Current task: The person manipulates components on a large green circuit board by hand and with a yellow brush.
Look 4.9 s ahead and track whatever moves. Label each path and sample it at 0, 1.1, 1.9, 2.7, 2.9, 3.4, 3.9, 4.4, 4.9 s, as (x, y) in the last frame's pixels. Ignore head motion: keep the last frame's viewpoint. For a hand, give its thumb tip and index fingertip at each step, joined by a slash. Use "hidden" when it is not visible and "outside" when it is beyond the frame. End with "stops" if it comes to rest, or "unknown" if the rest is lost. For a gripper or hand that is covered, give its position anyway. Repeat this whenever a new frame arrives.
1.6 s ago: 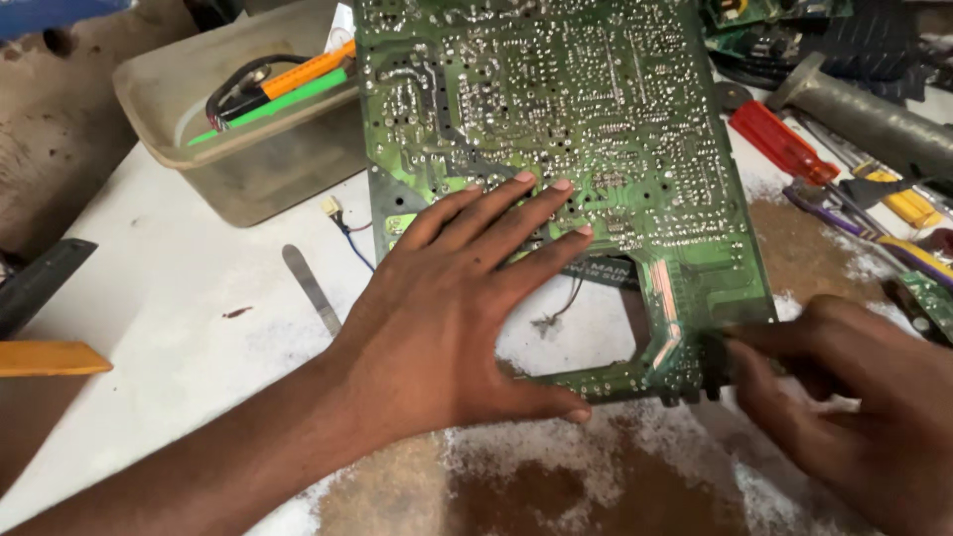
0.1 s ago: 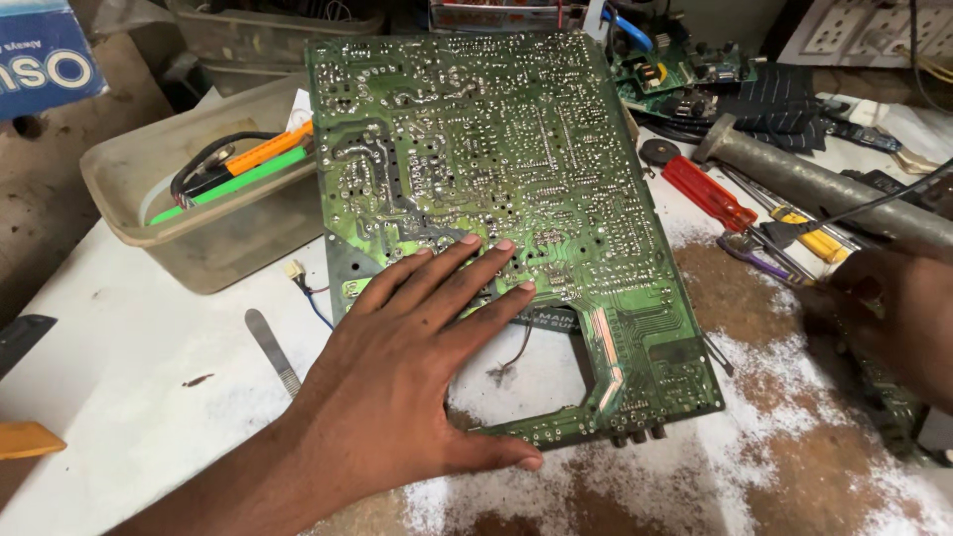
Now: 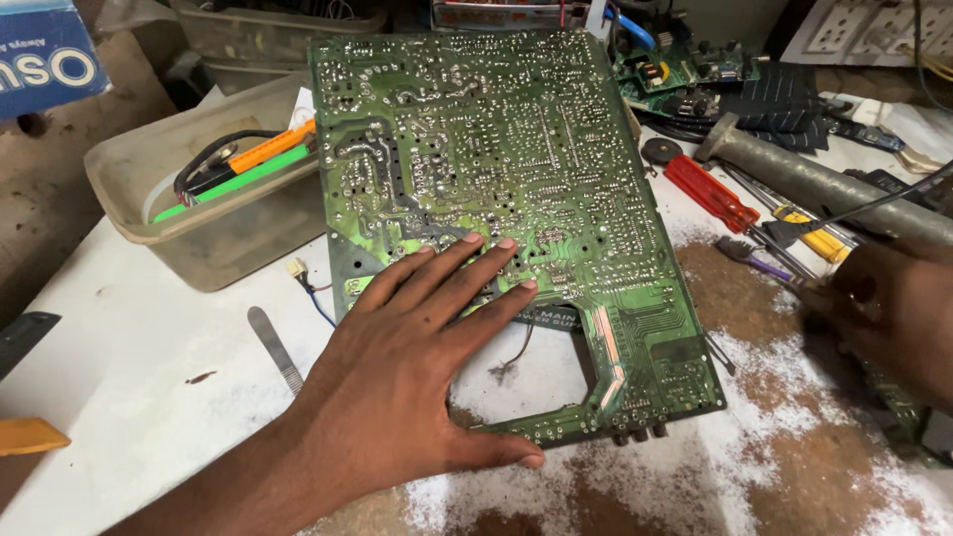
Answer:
yellow and purple toothbrush: (789, 277) (713, 403) (707, 441) (725, 366) (719, 422) (749, 423) (802, 268) (782, 279) (782, 279)
small thin metal scraping tool: (719, 354) (719, 354) (719, 354) (719, 354) (719, 354) (719, 354) (719, 354) (717, 343) (702, 313)
right hand: (819, 305)/(844, 310) (738, 410)/(730, 407) (750, 444)/(731, 439) (746, 402)/(737, 403) (741, 422)/(711, 398) (784, 438)/(757, 422) (788, 299)/(806, 285) (743, 351)/(748, 344) (723, 346)/(720, 310)

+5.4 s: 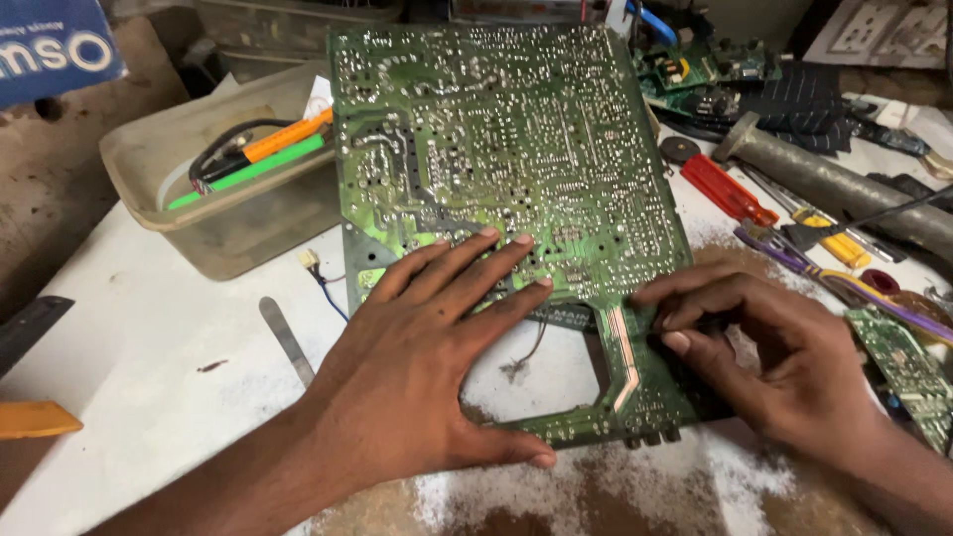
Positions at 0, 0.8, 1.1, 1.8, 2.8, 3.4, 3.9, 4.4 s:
small thin metal scraping tool: (652, 322) (634, 351) (626, 354) (625, 353) (626, 346) (720, 283) (662, 380) (636, 412)
left hand: (550, 476)/(535, 288) (545, 462)/(535, 282) (545, 468)/(530, 283) (543, 467)/(531, 285) (546, 464)/(534, 283) (548, 464)/(535, 281) (544, 464)/(535, 282) (548, 436)/(522, 275)
right hand: (682, 350)/(678, 334) (655, 363)/(658, 338) (663, 371)/(659, 346) (666, 381)/(653, 345) (671, 382)/(666, 338) (726, 290)/(725, 278) (684, 408)/(689, 361) (667, 438)/(648, 409)

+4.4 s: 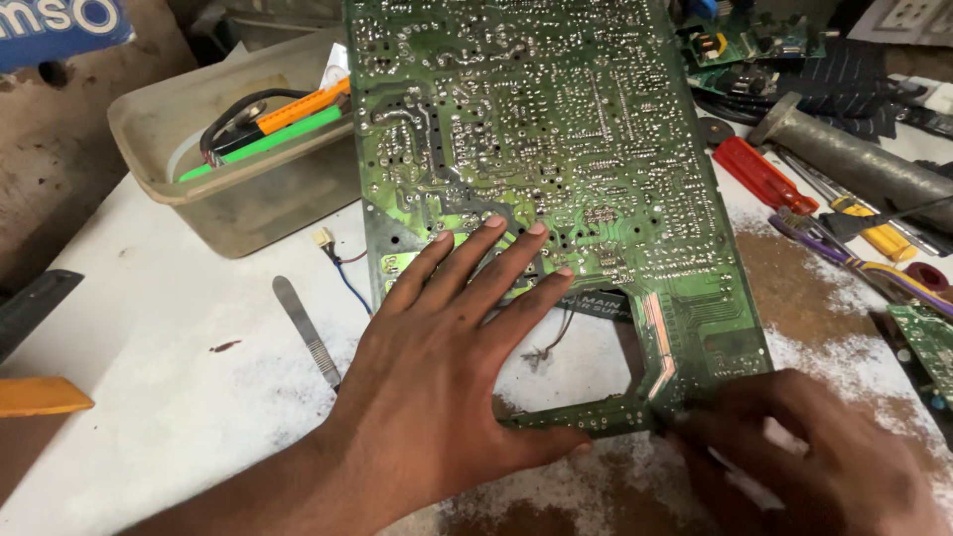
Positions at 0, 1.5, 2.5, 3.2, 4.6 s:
small thin metal scraping tool: (670, 421) (686, 378) (689, 383) (679, 407) (676, 403)
right hand: (698, 447)/(680, 417) (705, 408)/(709, 386) (699, 428)/(703, 402) (695, 435)/(694, 412) (695, 436)/(697, 407)

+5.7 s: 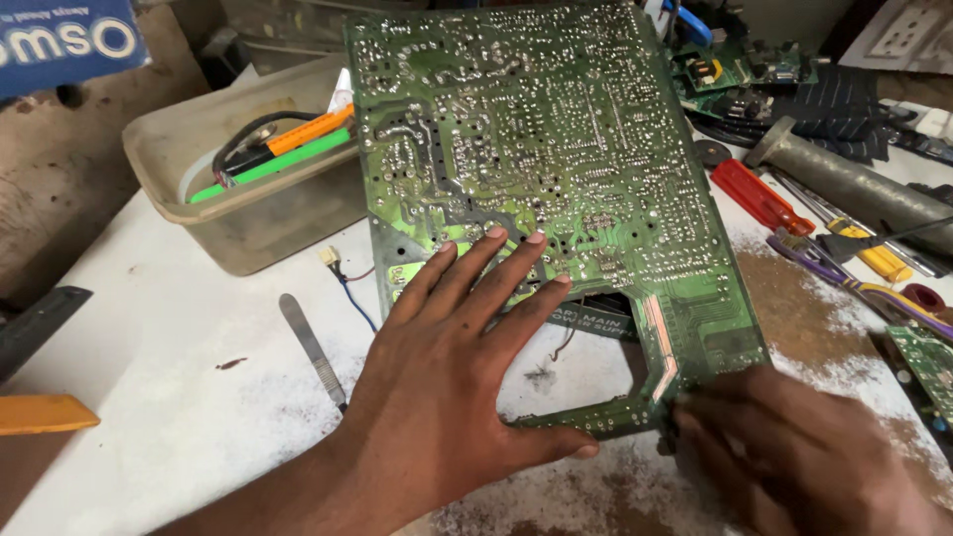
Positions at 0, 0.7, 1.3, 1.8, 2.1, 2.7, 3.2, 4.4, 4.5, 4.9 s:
small thin metal scraping tool: (675, 398) (684, 391) (686, 385) (685, 386) (681, 386) (690, 373) (689, 381) (686, 392) (685, 398) (730, 392)
right hand: (686, 424)/(690, 411) (698, 417)/(705, 405) (707, 418)/(715, 398) (701, 424)/(708, 398) (697, 421)/(703, 396) (711, 404)/(715, 388) (700, 412)/(708, 386) (702, 421)/(711, 397) (694, 429)/(693, 406) (770, 412)/(753, 391)

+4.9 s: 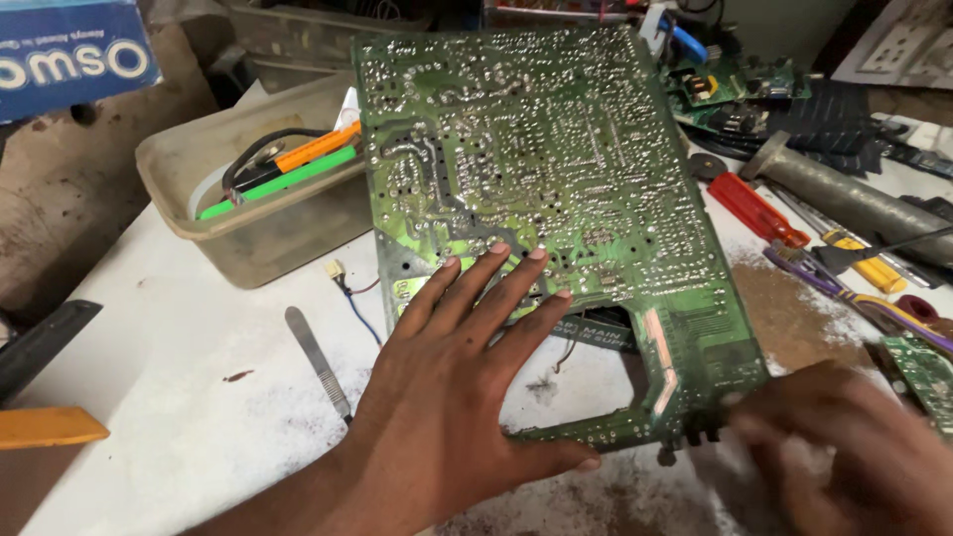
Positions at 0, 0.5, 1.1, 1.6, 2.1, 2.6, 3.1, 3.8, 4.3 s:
small thin metal scraping tool: (730, 405) (790, 339) (749, 353) hidden hidden hidden hidden hidden (679, 368)
left hand: (590, 467)/(554, 294) (520, 381)/(555, 304) (576, 463)/(544, 300) (574, 463)/(546, 298) (576, 464)/(547, 299) (573, 463)/(544, 303) (576, 464)/(544, 300) (577, 465)/(540, 301) (576, 473)/(548, 302)
right hand: (770, 425)/(753, 404) (815, 346)/(813, 342) (768, 363)/(764, 352) (695, 436)/(683, 408) (683, 437)/(670, 389) (687, 446)/(671, 426) (688, 415)/(686, 371) (700, 399)/(685, 373) (706, 385)/(697, 357)

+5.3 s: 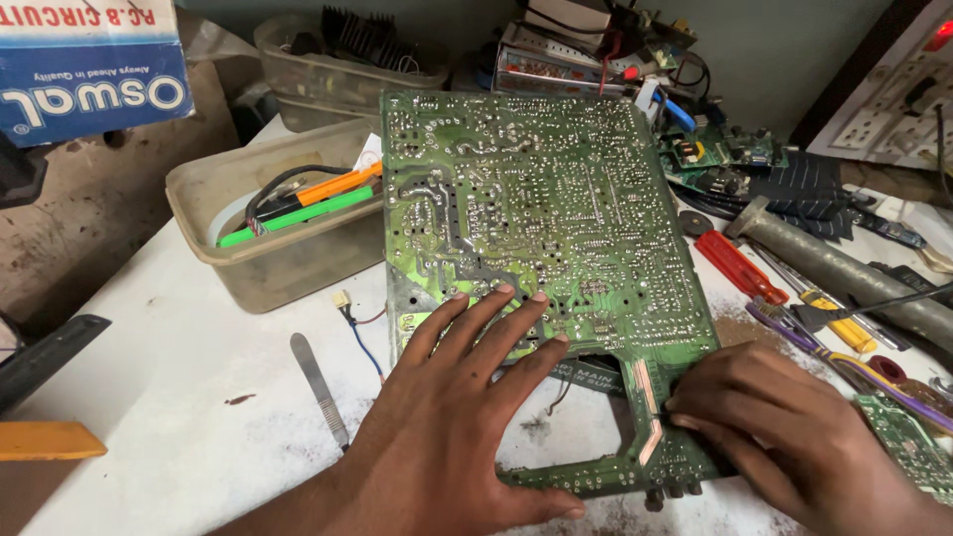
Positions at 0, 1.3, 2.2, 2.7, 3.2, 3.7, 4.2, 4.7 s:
right hand: (698, 434)/(683, 405) (701, 443)/(681, 418) (694, 433)/(673, 397) (690, 430)/(678, 413) (694, 438)/(678, 416) (698, 428)/(687, 398) (690, 442)/(669, 417) (700, 428)/(679, 399)

